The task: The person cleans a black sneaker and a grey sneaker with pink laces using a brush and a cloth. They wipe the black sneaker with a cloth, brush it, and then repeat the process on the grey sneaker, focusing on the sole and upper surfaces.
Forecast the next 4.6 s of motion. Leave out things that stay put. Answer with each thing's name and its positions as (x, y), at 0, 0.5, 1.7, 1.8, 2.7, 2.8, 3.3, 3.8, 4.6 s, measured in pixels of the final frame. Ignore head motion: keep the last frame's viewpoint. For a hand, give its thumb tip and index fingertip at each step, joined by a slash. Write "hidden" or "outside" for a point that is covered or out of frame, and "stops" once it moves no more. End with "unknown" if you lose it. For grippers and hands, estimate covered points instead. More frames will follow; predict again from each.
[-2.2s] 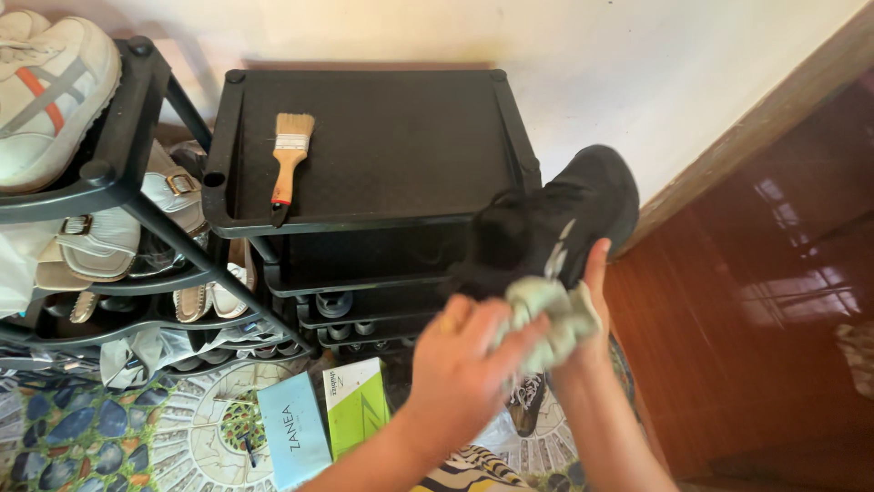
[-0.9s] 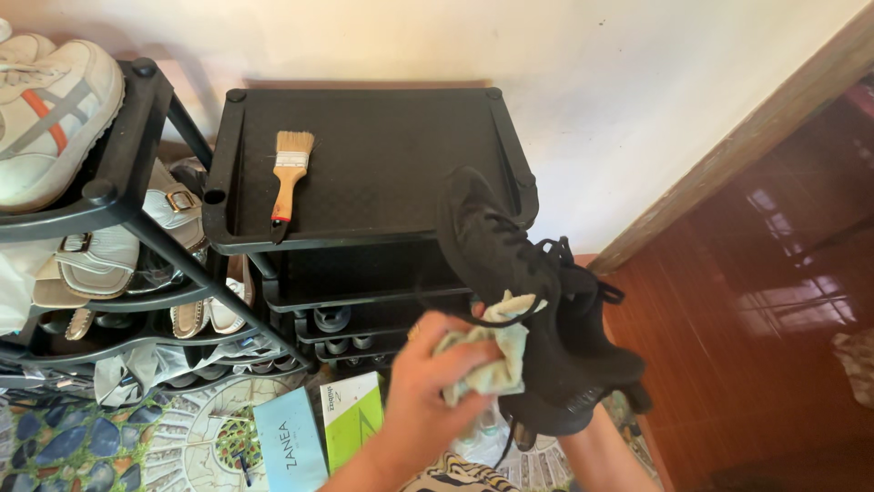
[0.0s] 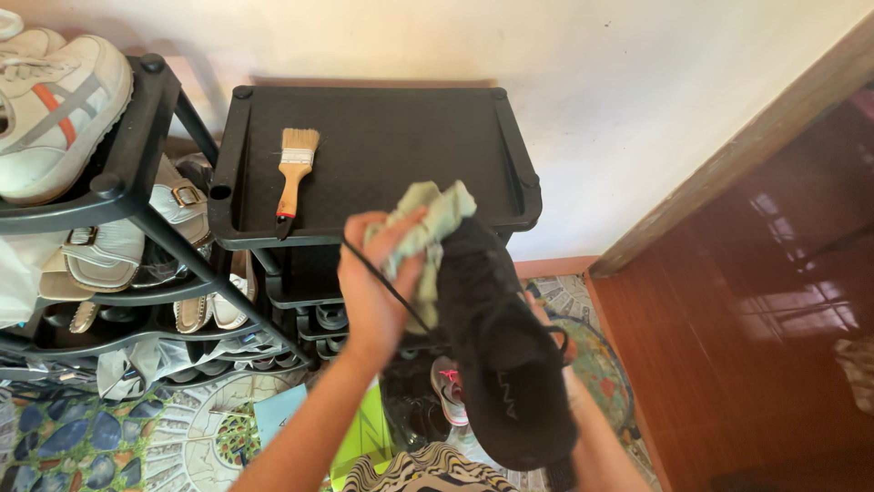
black sneaker: (498, 342) (459, 363) (460, 200) (446, 191) (438, 188) (438, 186) (449, 179) stops
pale green cloth: (423, 235) (438, 243) (341, 174) (334, 165) (397, 109) stops
left hand: (418, 257)/(417, 215) (450, 234)/(446, 214) (337, 204)/(317, 160) (343, 180)/(308, 137) (392, 166)/(389, 164) (382, 170)/(380, 167) (365, 150)/(356, 157) outside/(457, 30) (454, 140)/(449, 128)
right hand: (518, 308)/(481, 312) (484, 326)/(480, 328) (511, 164)/(470, 183) (489, 154)/(455, 172) (487, 163)/(480, 173) (496, 152)/(487, 167) (555, 110)/(539, 132) (443, 79)/(427, 92) (459, 63)/(437, 82)

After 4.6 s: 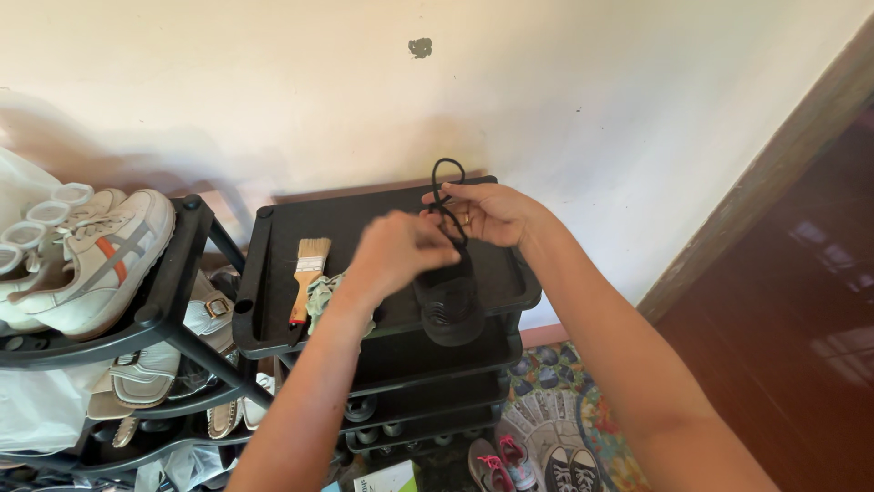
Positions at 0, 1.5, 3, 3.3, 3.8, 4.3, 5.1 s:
left hand: (444, 250)/(440, 239) (384, 253)/(383, 247) (442, 236)/(426, 217) (422, 229)/(424, 221) (423, 225)/(430, 233) (397, 259)/(399, 261) (435, 263)/(425, 243)
right hand: (444, 183)/(429, 199) (490, 210)/(486, 229) (434, 213)/(437, 224) (438, 230)/(432, 223) (438, 243)/(439, 229) (483, 244)/(488, 240) (439, 281)/(438, 285)

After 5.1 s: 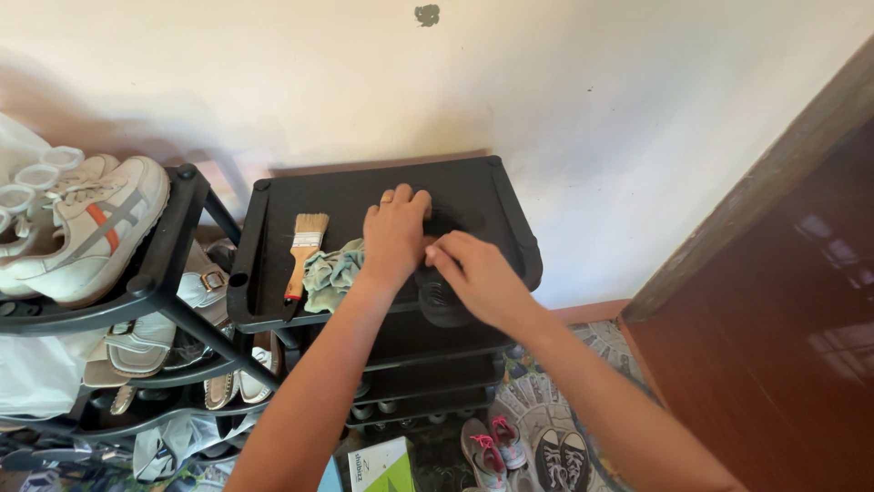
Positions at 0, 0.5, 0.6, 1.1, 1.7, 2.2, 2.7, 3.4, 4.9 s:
black sneaker: (440, 267) (418, 202) (454, 214) (511, 248) (500, 304) (505, 315) (503, 311) (512, 320) (514, 324)
wooden paintbrush: (305, 251) (305, 251) (305, 251) (296, 249) (449, 262) (433, 286) (392, 321) (464, 295) (445, 328)
left hand: (432, 236)/(423, 215) (459, 284)/(444, 264) (474, 299)/(461, 279) (292, 275)/(261, 256) (403, 312)/(409, 272) (385, 351)/(390, 310) (359, 365)/(356, 349) (388, 363)/(400, 327) (398, 384)/(421, 355)
right hand: (436, 253)/(434, 257) (485, 274)/(456, 275) (527, 256)/(477, 247) (568, 288)/(536, 255) (567, 314)/(505, 287) (584, 327)/(519, 298) (597, 326)/(516, 294) (610, 326)/(524, 288) (488, 380)/(482, 359)

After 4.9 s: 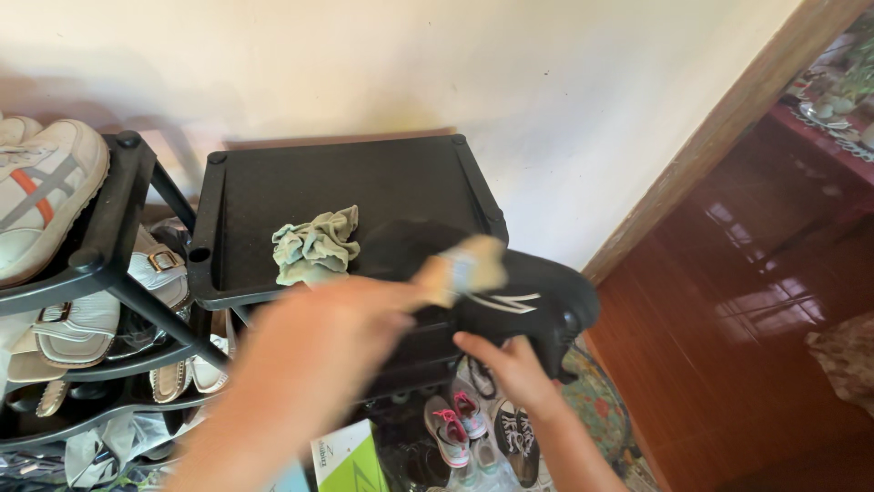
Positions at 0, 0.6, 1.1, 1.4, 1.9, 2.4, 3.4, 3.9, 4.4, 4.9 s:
black sneaker: (492, 290) (501, 264) (504, 242) (507, 243) (543, 219) (562, 222) (553, 326) (523, 358) (501, 372) (496, 377)
wooden paintbrush: (444, 279) (328, 236) (409, 291) (418, 193) (410, 362) (416, 390) (366, 358) (402, 342) (390, 395) (386, 384)
left hand: (401, 333)/(421, 306) (294, 279)/(298, 245) (380, 347)/(387, 300) (376, 263)/(374, 200) (379, 408)/(399, 356) (378, 423)/(399, 385) (322, 373)/(343, 342) (335, 362)/(361, 331) (313, 422)/(346, 371) (301, 416)/(329, 373)
right hand: (469, 343)/(461, 326) (529, 306)/(513, 275) (563, 272)/(537, 251) (552, 266)/(536, 248) (572, 253)/(568, 237) (580, 261)/(574, 244) (562, 307)/(529, 295) (538, 323)/(508, 315) (510, 343)/(485, 349) (509, 348)/(496, 353)

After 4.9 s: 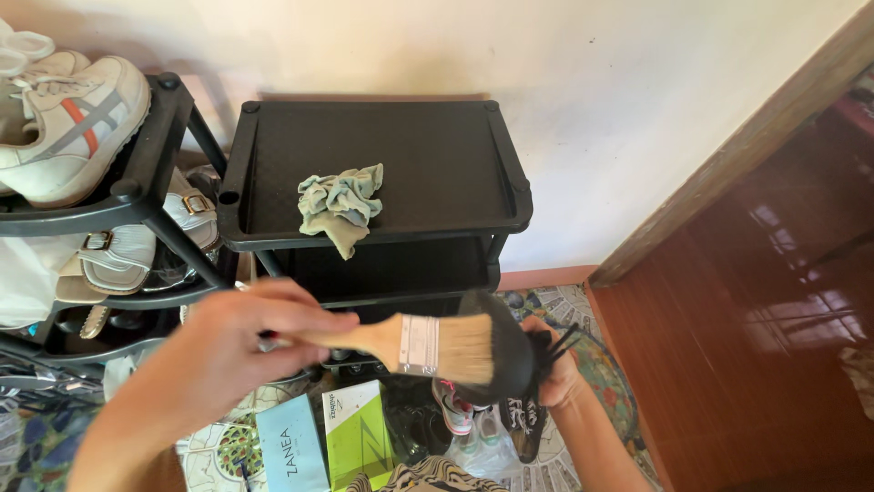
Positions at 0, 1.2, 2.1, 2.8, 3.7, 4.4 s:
black sneaker: (508, 353) (521, 345) (449, 373) (375, 330) (375, 311) (376, 290)
wooden paintbrush: (399, 343) (422, 357) (403, 459) (411, 470) (408, 434) (391, 447)
left hand: (314, 364)/(344, 326) (383, 363)/(403, 353) (371, 476)/(381, 458) outside/(397, 476) (394, 453)/(400, 431) (364, 472)/(372, 458)
right hand: (524, 325)/(510, 329) (513, 375)/(515, 376) (476, 367)/(471, 364) (408, 285)/(398, 277) (394, 252)/(384, 246) (447, 335)/(434, 344)

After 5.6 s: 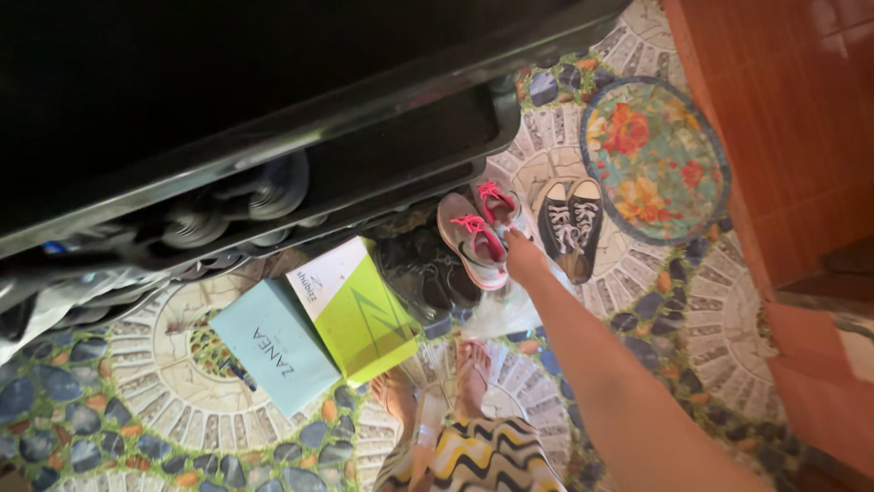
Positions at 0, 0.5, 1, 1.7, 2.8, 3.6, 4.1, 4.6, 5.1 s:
wooden paintbrush: hidden hidden (428, 423) (387, 414) hidden hidden outside (206, 475) outside
grey sneaker with pink laces: (471, 242) (480, 229) (477, 237) (492, 364) (201, 338) (261, 100) outside outside outside
grey sneaker with pink laces: (503, 209) (515, 189) (520, 220) (536, 327) (368, 187) outside outside stops
right hand: (509, 255)/(504, 231) (503, 230)/(502, 196) (495, 293)/(500, 259) (541, 408)/(543, 378) (389, 375)/(406, 296) outside outside outside outside

